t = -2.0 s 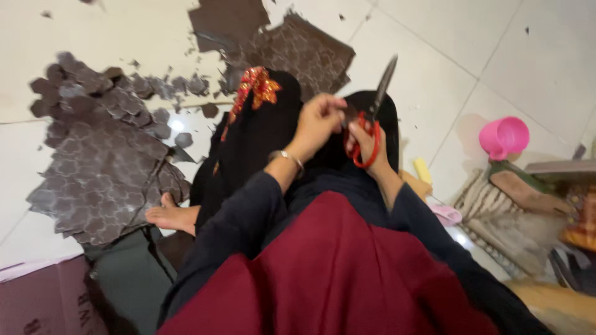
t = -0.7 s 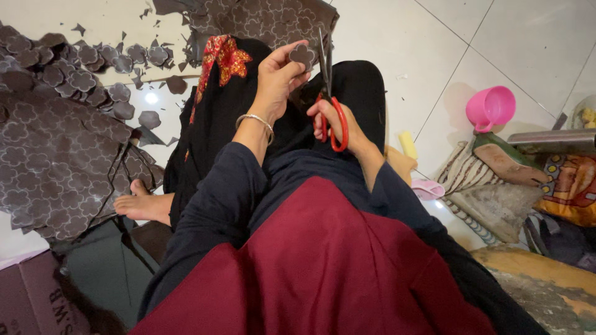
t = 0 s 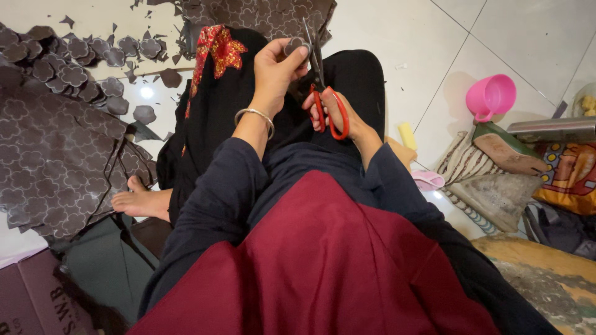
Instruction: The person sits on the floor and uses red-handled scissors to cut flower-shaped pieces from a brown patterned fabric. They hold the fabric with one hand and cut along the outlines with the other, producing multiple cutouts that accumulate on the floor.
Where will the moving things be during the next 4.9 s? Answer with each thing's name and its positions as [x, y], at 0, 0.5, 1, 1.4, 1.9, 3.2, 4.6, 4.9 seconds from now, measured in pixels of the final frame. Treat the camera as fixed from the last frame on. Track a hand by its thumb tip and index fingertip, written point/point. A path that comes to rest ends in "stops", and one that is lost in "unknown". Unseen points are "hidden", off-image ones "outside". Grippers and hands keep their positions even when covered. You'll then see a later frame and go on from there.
red-handled scissors: [319, 84] [319, 86] [319, 83] [319, 83] [320, 83] [335, 83] [340, 81] [340, 84]
brown flower cutout: [296, 48] [296, 50] [296, 47] [294, 46] [293, 47] [309, 47] hidden hidden
left hand: [304, 46]/[303, 44] [306, 49]/[302, 45] [306, 47]/[302, 44] [305, 46]/[301, 43] [305, 46]/[300, 42] [305, 51]/[300, 31] [253, 44]/[254, 17] [304, 78]/[298, 69]
right hand: [327, 85]/[306, 106] [328, 86]/[306, 108] [333, 85]/[316, 110] [338, 87]/[310, 110] [341, 84]/[319, 111] [314, 94]/[311, 100] [327, 96]/[320, 104] [324, 99]/[319, 104]

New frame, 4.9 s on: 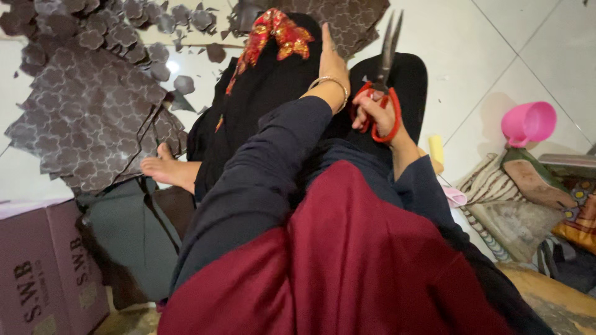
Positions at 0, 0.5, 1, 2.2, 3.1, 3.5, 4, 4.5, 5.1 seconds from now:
red-handled scissors: [381, 84] [380, 85] [441, 90] [560, 98] [399, 143] [400, 143] [406, 138] [410, 144] [406, 143]
brown flower-patterned fabric piece: hidden hidden [410, 73] [489, 59] [385, 40] [397, 49] [403, 51] [406, 53] [415, 53]
left hand: [344, 73]/[338, 63] [346, 62]/[340, 58] [370, 91]/[400, 75] [463, 297]/[539, 227] [386, 83]/[376, 27] [392, 100]/[390, 31] [395, 104]/[391, 31] [400, 107]/[387, 29] [396, 114]/[391, 33]
right hand: [362, 97]/[355, 101] [361, 92]/[352, 99] [414, 95]/[401, 79] [473, 116]/[488, 79] [409, 189]/[374, 152] [416, 194]/[378, 155] [432, 189]/[379, 155] [442, 191]/[388, 163] [383, 156]/[394, 170]

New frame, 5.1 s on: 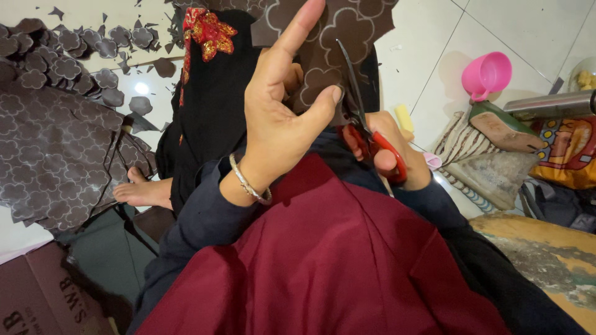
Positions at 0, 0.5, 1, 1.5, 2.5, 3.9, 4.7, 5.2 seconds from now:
red-handled scissors: [364, 121] [369, 122] [369, 121] [365, 101] [353, 125] [348, 136] [355, 138] [356, 138]
brown flower-patterned fabric piece: [333, 35] [352, 36] [357, 41] outside [365, 24] [365, 50] [364, 67] [355, 88]
left hand: [334, 96]/[303, 21] [331, 105]/[319, 18] [318, 112]/[326, 26] [333, 64]/outside [324, 87]/[301, 25] [318, 106]/[293, 23] [310, 103]/[291, 10] [297, 109]/[281, 1]
right hand: [344, 137]/[359, 148] [367, 146]/[375, 143] [358, 131]/[379, 142] [376, 140]/[360, 128] [392, 155]/[350, 158] [387, 168]/[349, 167] [385, 156]/[356, 168] [392, 155]/[376, 169]

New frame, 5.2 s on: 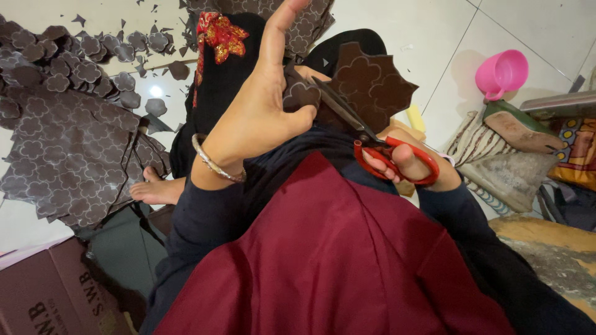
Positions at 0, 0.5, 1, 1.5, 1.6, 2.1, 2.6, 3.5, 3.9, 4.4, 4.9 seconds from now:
red-handled scissors: [369, 136] [397, 94] [413, 78] [375, 100] [374, 100] [373, 103] [373, 105] [372, 116] [374, 116] [376, 122] [377, 121]
brown flower cutout: [301, 93] [316, 83] [358, 86] [338, 76] [339, 77] [340, 75] [337, 76] [343, 94] [338, 95] [330, 92] [325, 80]
left hand: [310, 107]/[296, 1] [319, 88]/outside [358, 98]/[351, 59] [347, 85]/[341, 56] [349, 87]/[341, 56] [350, 85]/[340, 49] [344, 83]/[340, 53] [350, 96]/[329, 56] [345, 97]/[321, 57] [337, 100]/[310, 48] [332, 92]/[304, 37]
right hand: [406, 152]/[389, 168] [409, 136]/[374, 133] [374, 98]/[372, 104] [389, 139]/[351, 116] [390, 138]/[349, 119] [387, 144]/[349, 126] [397, 146]/[356, 133] [409, 154]/[369, 144] [415, 152]/[375, 147] [412, 155]/[386, 147] [407, 155]/[390, 149]

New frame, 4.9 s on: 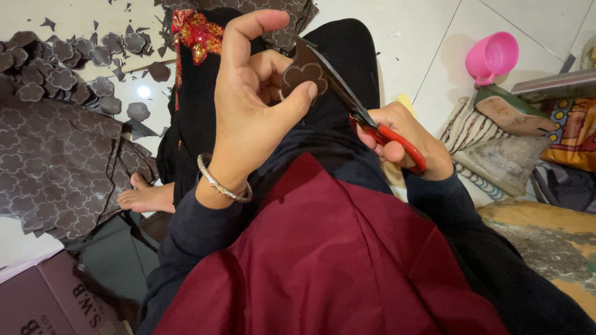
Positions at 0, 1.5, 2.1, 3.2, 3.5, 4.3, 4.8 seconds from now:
red-handled scissors: [363, 115] [357, 110] [360, 116] [358, 112] [359, 112] [348, 114] [338, 103]
brown flower cutout: [304, 76] [319, 89] [316, 96] [311, 79] [311, 78] [311, 97] [295, 96]
left hand: [312, 89]/[278, 32] [321, 99]/[299, 24] [324, 102]/[297, 24] [321, 84]/[283, 11] [323, 82]/[287, 9] [319, 80]/[325, 75] [304, 84]/[307, 63]
right hand: [394, 150]/[379, 143] [403, 149]/[362, 139] [393, 147]/[365, 141] [371, 140]/[361, 143] [357, 137]/[367, 144] [343, 156]/[344, 138] [341, 136]/[339, 105]

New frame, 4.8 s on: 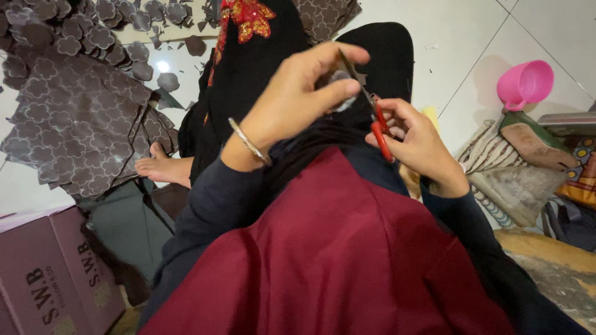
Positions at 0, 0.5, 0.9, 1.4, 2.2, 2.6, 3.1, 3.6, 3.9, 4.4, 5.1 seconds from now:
red-handled scissors: [372, 106] [414, 97] [402, 101] [387, 109] [379, 125] [381, 126] [384, 129] [387, 129] stops
brown flower-patterned fabric piece: hidden [338, 72] [347, 68] [338, 18] [335, 19] [343, 26] [348, 27] [355, 29] [357, 32] [358, 32] [363, 35]
right hand: [369, 139]/[372, 108] [399, 122]/[410, 101] [393, 126]/[397, 105] [378, 146]/[378, 117] [378, 161]/[373, 133] [388, 168]/[374, 135] [401, 165]/[375, 143] [404, 163]/[379, 152] [403, 162]/[382, 154] [404, 161]/[385, 157] [415, 166]/[376, 150]

